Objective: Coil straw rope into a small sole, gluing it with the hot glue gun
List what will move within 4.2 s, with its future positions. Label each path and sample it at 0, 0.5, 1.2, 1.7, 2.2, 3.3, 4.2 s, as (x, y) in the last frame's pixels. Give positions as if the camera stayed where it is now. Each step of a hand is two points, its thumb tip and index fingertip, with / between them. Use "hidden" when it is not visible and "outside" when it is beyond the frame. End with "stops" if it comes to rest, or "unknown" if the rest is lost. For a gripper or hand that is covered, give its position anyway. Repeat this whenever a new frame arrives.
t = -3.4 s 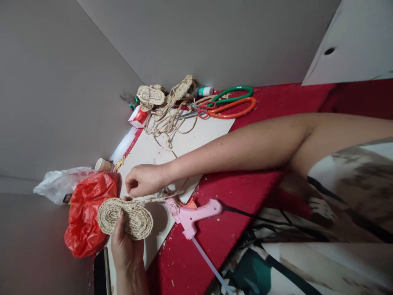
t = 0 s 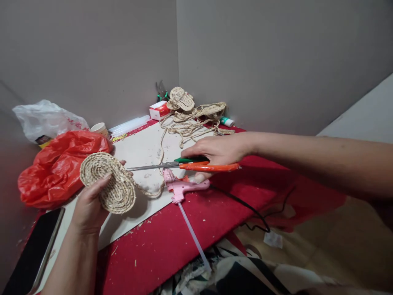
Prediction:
coiled straw sole: (108, 183) (113, 188) (117, 190) (122, 190) (123, 188) (117, 185) (85, 179)
scissors with orange and green handles: (189, 166) (185, 167) (179, 167) (175, 167) (172, 165) (175, 145) (188, 142)
short length of straw rope: (158, 193) (158, 193) (158, 193) (158, 193) (158, 193) (158, 193) (149, 205)
left hand: (111, 174)/(117, 163) (113, 178)/(123, 168) (118, 181)/(130, 172) (123, 180)/(135, 172) (134, 183)/(132, 168) (131, 181)/(129, 169) (93, 173)/(94, 162)
right hand: (196, 184)/(194, 168) (188, 183)/(188, 180) (183, 180)/(188, 178) (181, 180)/(184, 176) (178, 179)/(180, 175) (173, 153)/(185, 149) (156, 208)/(155, 203)

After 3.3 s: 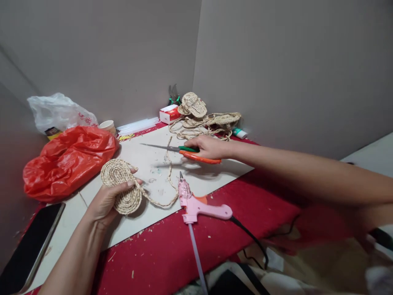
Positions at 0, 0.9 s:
coiled straw sole: (122, 186) (90, 177)
scissors with orange and green handles: (185, 152) (200, 151)
short length of straw rope: (170, 204) (152, 217)
left hand: (136, 184)/(135, 170) (99, 171)/(101, 160)
right hand: (182, 160)/(194, 157) (159, 215)/(158, 210)

